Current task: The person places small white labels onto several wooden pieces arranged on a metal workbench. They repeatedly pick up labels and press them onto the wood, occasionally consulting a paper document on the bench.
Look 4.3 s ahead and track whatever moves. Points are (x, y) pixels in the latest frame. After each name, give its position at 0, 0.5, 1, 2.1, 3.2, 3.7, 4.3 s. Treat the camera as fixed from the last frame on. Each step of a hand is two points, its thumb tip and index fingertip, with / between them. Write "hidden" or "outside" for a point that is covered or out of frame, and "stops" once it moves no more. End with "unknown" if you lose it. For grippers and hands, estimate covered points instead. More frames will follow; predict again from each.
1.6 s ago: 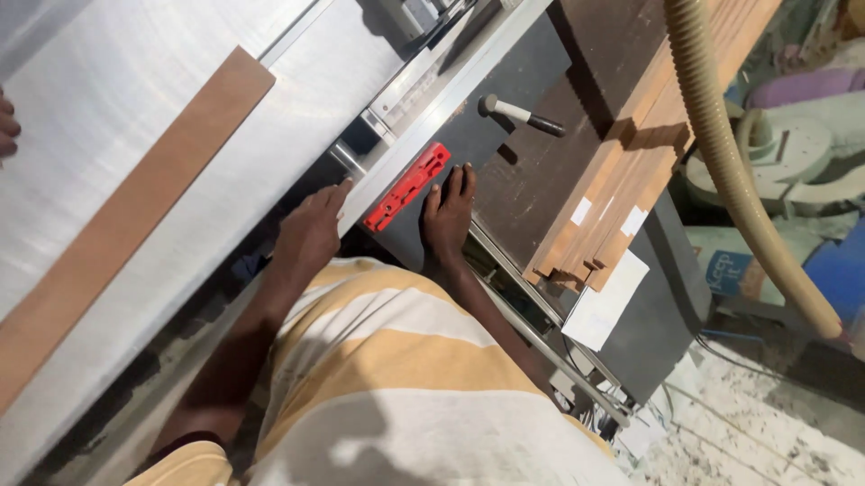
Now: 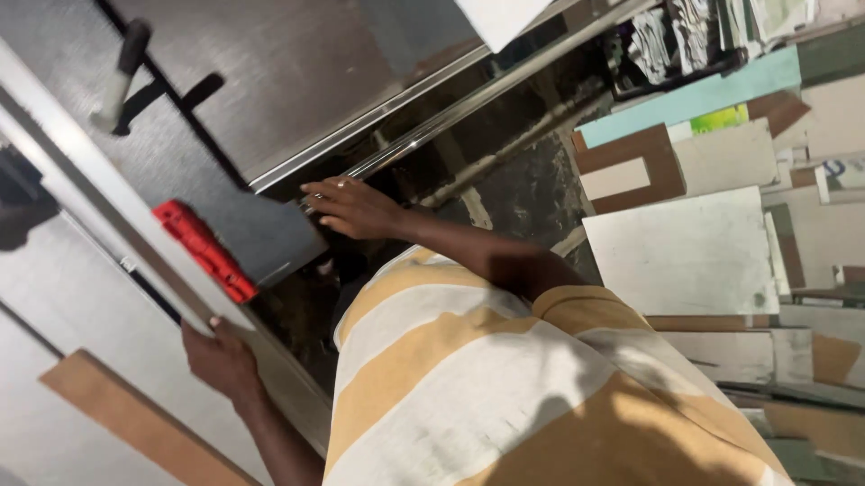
stapled white paper sheets: (503, 16) (503, 16) (503, 16) (503, 16) (503, 16) (503, 16) outside
left hand: (217, 319)/(190, 313) (234, 284)/(194, 292) (384, 267)/(336, 282) (438, 244)/(413, 250) (449, 231)/(429, 238) (408, 155)/(398, 151) (393, 182)/(385, 177)
right hand: (321, 219)/(305, 194) (596, 27)/(612, 6) outside unknown

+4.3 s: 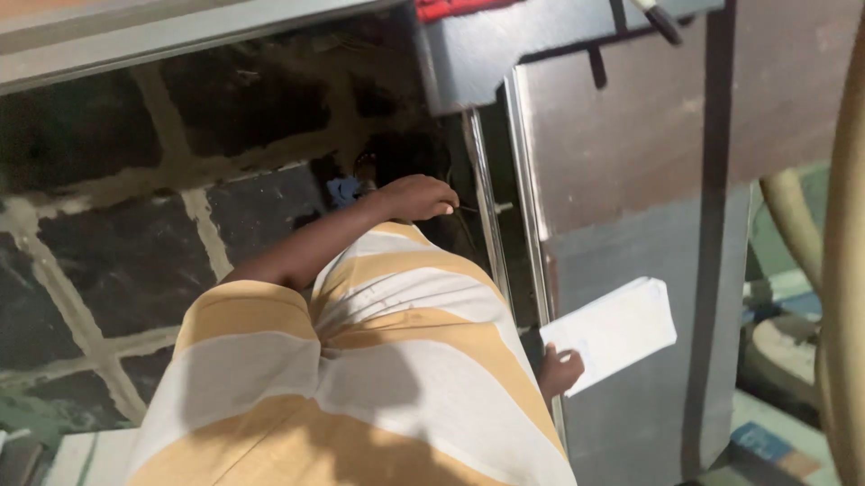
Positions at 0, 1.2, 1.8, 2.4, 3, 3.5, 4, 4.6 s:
stapled white paper sheets: (611, 333) (629, 357) (616, 366) (637, 371) (646, 367) (627, 350) stops
small white label: hidden (587, 356) (587, 356) (590, 359) (582, 356) (585, 371) (598, 378) (584, 355)
left hand: (449, 211)/(453, 206) (544, 339)/(548, 309) (561, 326)/(553, 310) (570, 339)/(578, 325) (575, 351)/(585, 331) (567, 336)/(573, 313) (568, 320)/(564, 301) (563, 317)/(565, 300)
right hand: (550, 336)/(562, 352) (566, 357)/(577, 350) (586, 361)/(586, 354) (573, 351)/(584, 341) (575, 351)/(578, 349) (584, 375)/(585, 373) (600, 381)/(595, 377) (584, 357)/(591, 353)

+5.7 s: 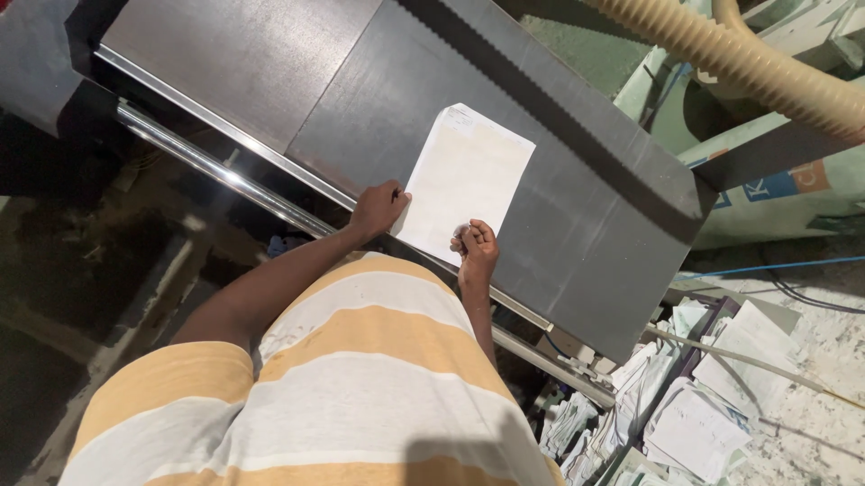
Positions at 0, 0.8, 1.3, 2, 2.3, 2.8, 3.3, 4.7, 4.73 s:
stapled white paper sheets: (465, 182) (448, 179) (449, 176) (453, 175) (421, 150) stops
small white label: (465, 234) (457, 211) (457, 212) (465, 215) (464, 231) (428, 211) (376, 228) (377, 155) (376, 152)
narrow wooden strip: hidden hidden hidden hidden hidden outside outside (363, 108) (362, 106)
left hand: (410, 194)/(400, 198) (415, 187)/(406, 188) (414, 186)/(406, 190) (417, 202)/(411, 205) (410, 207)/(412, 211) (345, 123)/(347, 118) (365, 78)/(368, 51) (318, 202)/(351, 184) (324, 189)/(357, 167)
right hand: (464, 222)/(470, 214) (462, 214)/(468, 205) (462, 215)/(469, 207) (469, 220)/(478, 212) (462, 221)/(473, 215) (432, 215)/(445, 210) (376, 239)/(389, 235) (383, 156)/(393, 161) (382, 152)/(392, 157)

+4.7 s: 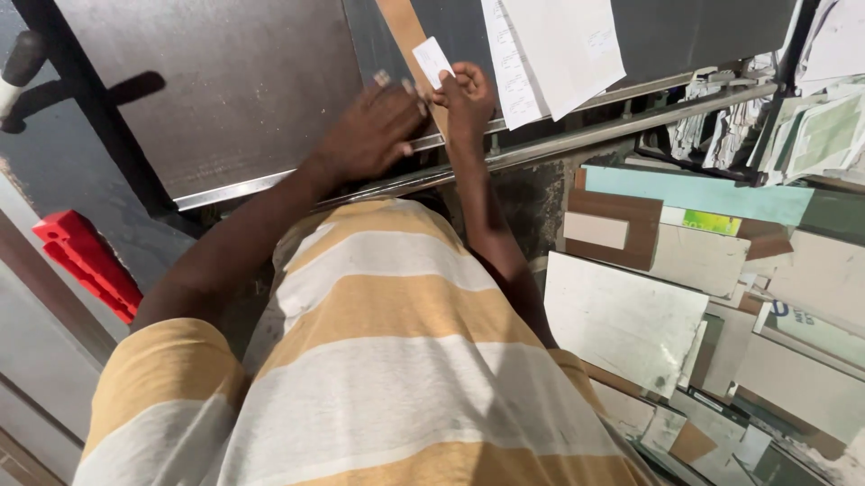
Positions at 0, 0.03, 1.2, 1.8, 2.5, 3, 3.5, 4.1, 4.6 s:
narrow wooden strip: (409, 38) (408, 37) (425, 73) (425, 82) (432, 90) (435, 98) (437, 99) (436, 103) (408, 41)
left hand: (418, 153)/(426, 109) (414, 139)/(419, 88) (421, 91)/(428, 22) (423, 99)/(434, 23) (434, 113)/(451, 46) (433, 131)/(462, 70) (431, 147)/(456, 88) (442, 125)/(443, 46) (456, 160)/(462, 87)
right hand: (440, 57)/(450, 52) (437, 54)/(447, 49) (428, 53)/(436, 46) (427, 56)/(434, 49) (453, 86)/(452, 90) (477, 118)/(474, 120) (478, 125)/(473, 126) (482, 134)/(489, 129) (457, 158)/(473, 132)

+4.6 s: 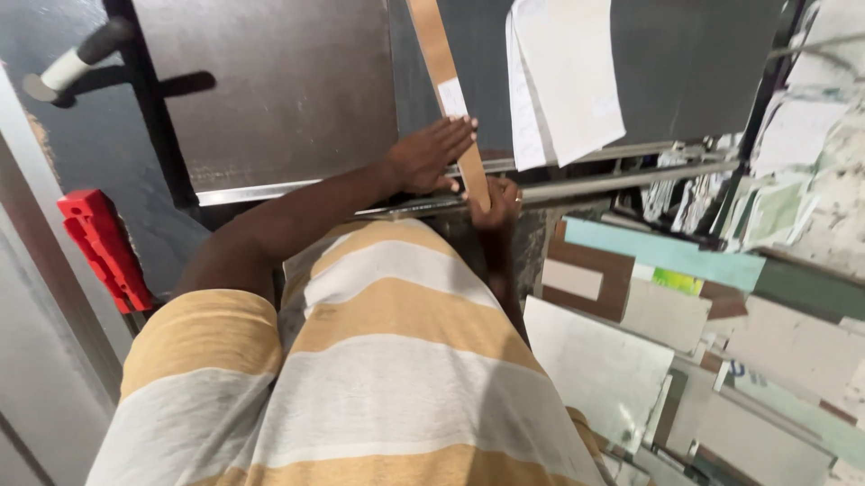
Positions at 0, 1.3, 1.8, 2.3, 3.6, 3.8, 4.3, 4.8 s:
small white label: (451, 97) hidden hidden outside outside outside hidden hidden
narrow wooden strip: (446, 81) outside outside outside outside outside hidden hidden
left hand: (467, 191)/(479, 129) (393, 145)/(371, 103) (388, 122)/(366, 89) (393, 129)/(376, 109) (70, 383)/(68, 368) (124, 335)/(94, 321) (140, 302)/(105, 285) (133, 310)/(91, 292)
right hand: (466, 191)/(484, 169) (405, 141)/(411, 103) (408, 138)/(409, 94) (413, 140)/(408, 113) (323, 145)/(309, 108) (313, 155)/(284, 119) (309, 155)/(274, 87) (327, 149)/(298, 65)

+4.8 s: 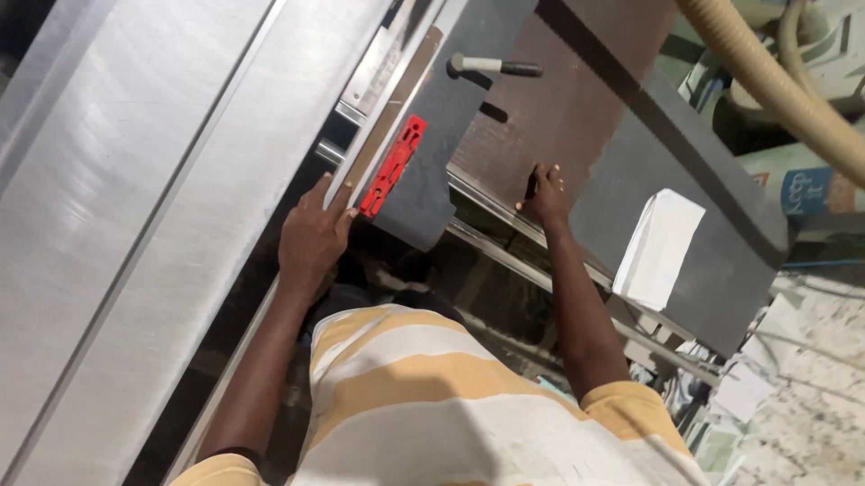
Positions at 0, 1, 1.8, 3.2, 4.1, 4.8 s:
stapled white paper sheets: (660, 248) (660, 248) (654, 250) (697, 289) (677, 303) (699, 278)
left hand: (351, 215)/(346, 184) (518, 360)/(529, 359) (611, 275)/(631, 261) (670, 313)/(689, 291) (657, 326)/(674, 310) (537, 403)/(514, 397)
right hand: (508, 204)/(537, 150) (555, 391)/(554, 402) (607, 396)/(604, 397) (699, 340)/(702, 326) (685, 378)/(680, 371) (665, 337)/(661, 331)

